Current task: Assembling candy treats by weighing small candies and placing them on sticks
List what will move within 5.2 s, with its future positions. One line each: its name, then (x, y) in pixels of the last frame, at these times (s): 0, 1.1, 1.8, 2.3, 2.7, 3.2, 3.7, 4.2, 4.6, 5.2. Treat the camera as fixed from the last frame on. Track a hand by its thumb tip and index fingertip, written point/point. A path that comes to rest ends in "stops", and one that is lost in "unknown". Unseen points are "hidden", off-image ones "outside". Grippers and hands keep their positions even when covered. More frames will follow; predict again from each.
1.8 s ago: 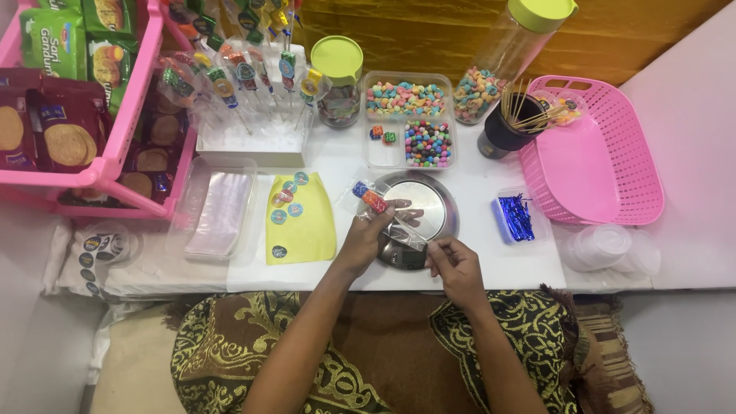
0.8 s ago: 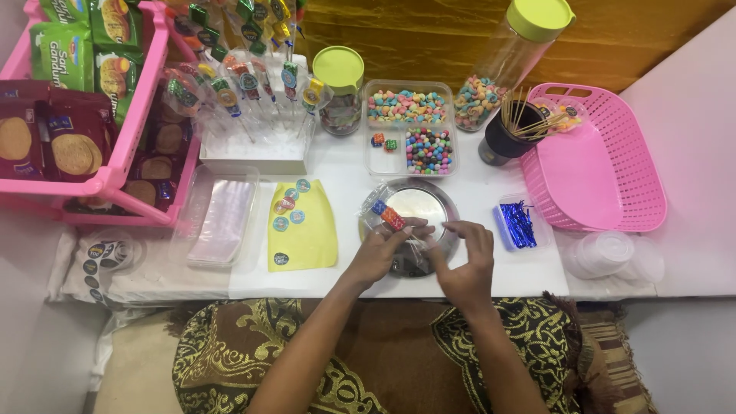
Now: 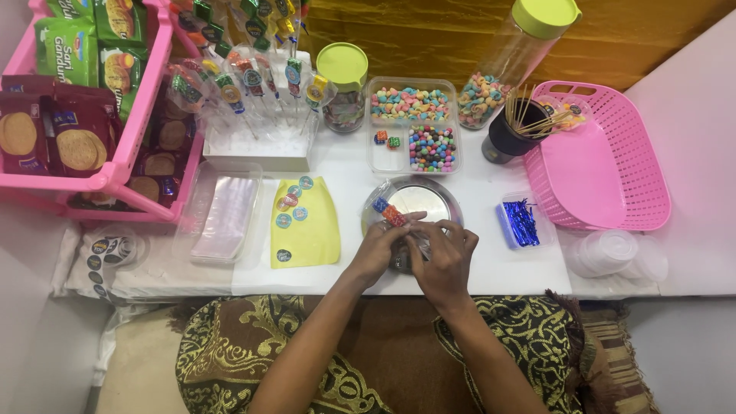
candy skewer in clear plastic wrapper: (398, 220) (410, 217) (400, 214) (405, 214) (411, 211) (404, 208) (392, 204) (396, 208) (393, 204) (400, 208)
left hand: (414, 220)/(424, 219) (424, 227)/(426, 234) (418, 215)/(421, 224) (417, 221)/(419, 231) (421, 228)/(423, 224) (414, 217)/(416, 215) (399, 214)/(408, 211) (405, 219)/(412, 215) (401, 215)/(409, 210) (409, 219)/(417, 215)
right hand: (408, 234)/(413, 232) (420, 230)/(426, 223) (414, 229)/(415, 230) (419, 233)/(418, 232) (424, 228)/(424, 228) (417, 248)/(420, 231) (421, 247)/(429, 230) (439, 229)/(454, 233) (426, 237)/(417, 241) (413, 238)/(417, 232)

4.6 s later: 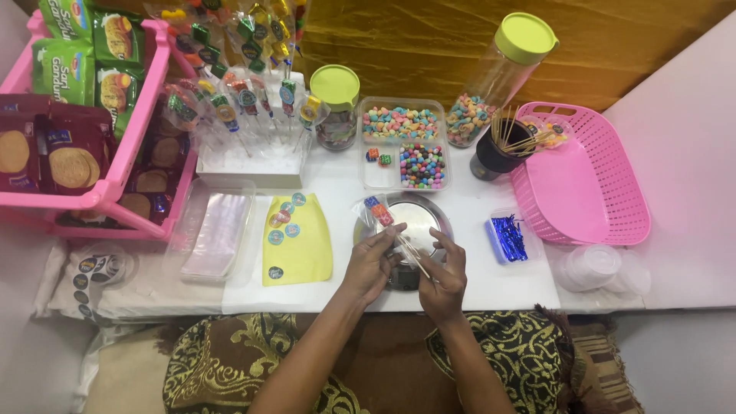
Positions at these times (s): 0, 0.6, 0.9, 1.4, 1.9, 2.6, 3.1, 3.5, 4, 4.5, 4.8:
candy skewer in clear plastic wrapper: (386, 220) (393, 223) (393, 224) (393, 223) (391, 220) (399, 220) (406, 224) (408, 225) stops
left hand: (394, 230)/(403, 226) (402, 234)/(410, 231) (402, 234)/(408, 231) (401, 234)/(407, 231) (400, 232)/(405, 231) (409, 229)/(412, 234) (412, 235)/(416, 239) (412, 237)/(416, 241) stops
right hand: (419, 252)/(410, 255) (407, 253)/(411, 247) (405, 254)/(414, 246) (402, 266)/(411, 248) (445, 269)/(435, 266) (410, 277)/(423, 241) (445, 256)/(436, 262) (441, 251)/(434, 243) (510, 241)/(513, 238) (513, 242)/(513, 239) (521, 243)/(519, 238)

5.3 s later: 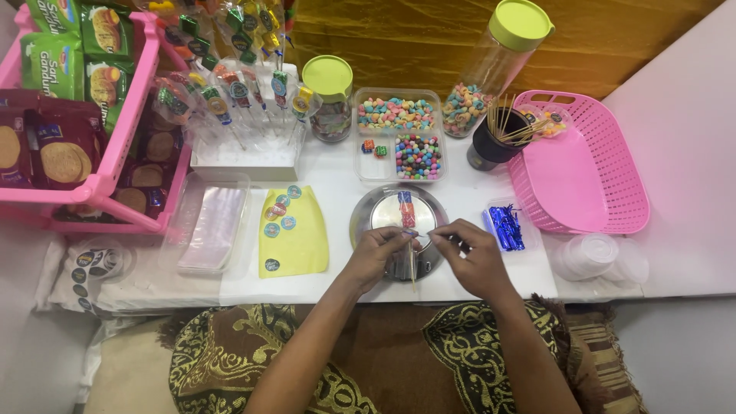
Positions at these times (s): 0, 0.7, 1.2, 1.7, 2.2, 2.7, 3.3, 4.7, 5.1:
blue metallic twist tie: (419, 235) (410, 230) (411, 234) (412, 239) (412, 241) (410, 237) (409, 236) (404, 227) (405, 226)
left hand: (412, 234)/(415, 234) (414, 229)/(416, 233) (410, 230)/(413, 235) (412, 238)/(416, 251) (412, 238)/(416, 246) (412, 234)/(416, 237) (410, 236)/(414, 239) (406, 230)/(404, 228) (408, 227)/(405, 227)
right hand: (433, 239)/(429, 236) (415, 234)/(418, 229) (421, 238)/(421, 234) (418, 237)/(415, 234) (414, 239)/(417, 233) (415, 236)/(415, 233) (416, 237)/(409, 239) (407, 231)/(404, 224) (408, 228)/(409, 224)

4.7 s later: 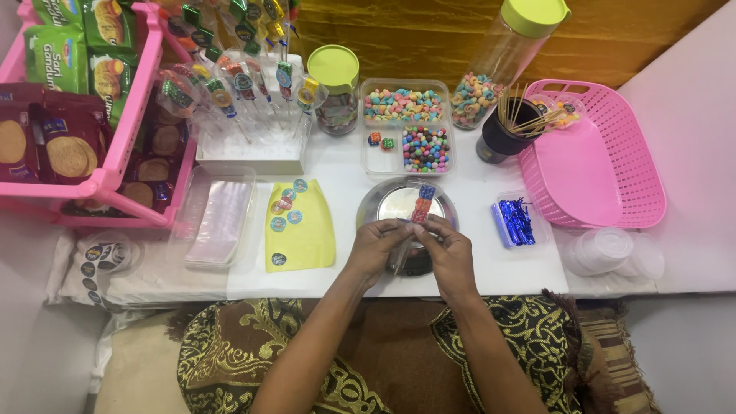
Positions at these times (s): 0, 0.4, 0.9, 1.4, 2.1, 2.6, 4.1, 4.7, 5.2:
candy skewer in clear plastic wrapper: (420, 213) (422, 211) (421, 206) (418, 206) (414, 198) (412, 196) (411, 200) stops
blue metallic twist tie: (413, 223) (414, 222) (414, 219) (414, 219) (410, 211) (410, 208) (410, 212) stops
left hand: (415, 226)/(413, 225) (417, 224)/(414, 224) (406, 220)/(411, 219) (415, 223)/(413, 214) (408, 215)/(403, 212) (409, 221)/(409, 208) (413, 214)/(405, 210) stops
right hand: (415, 228)/(413, 221) (416, 225)/(418, 220) (418, 222)/(419, 218) (415, 222)/(414, 219) (414, 211)/(415, 210) (412, 211)/(414, 208) (414, 213)/(412, 209) stops

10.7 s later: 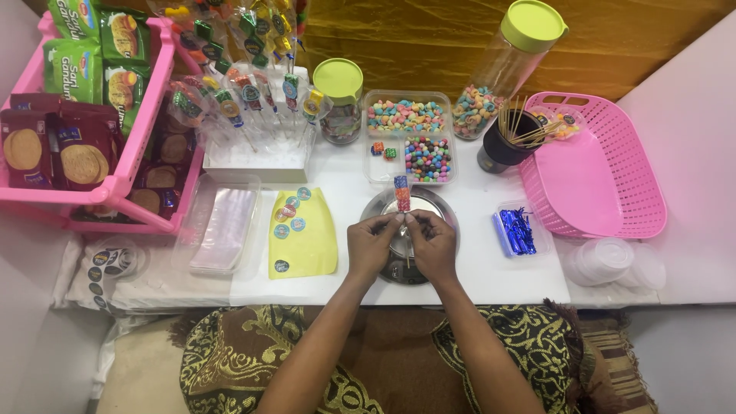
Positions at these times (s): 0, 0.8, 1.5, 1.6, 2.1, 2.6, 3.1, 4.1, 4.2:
candy skewer in clear plastic wrapper: (404, 202) (401, 205) (413, 211) (412, 211) (411, 211) (412, 210) (411, 210) (408, 226) (409, 225)
right hand: (410, 216)/(407, 216) (405, 217)/(405, 215) (414, 217)/(437, 186) (412, 218)/(429, 188) (410, 219)/(423, 190) (409, 220)/(423, 191) (408, 219)/(422, 191) (421, 212)/(418, 209) (420, 211)/(418, 208)

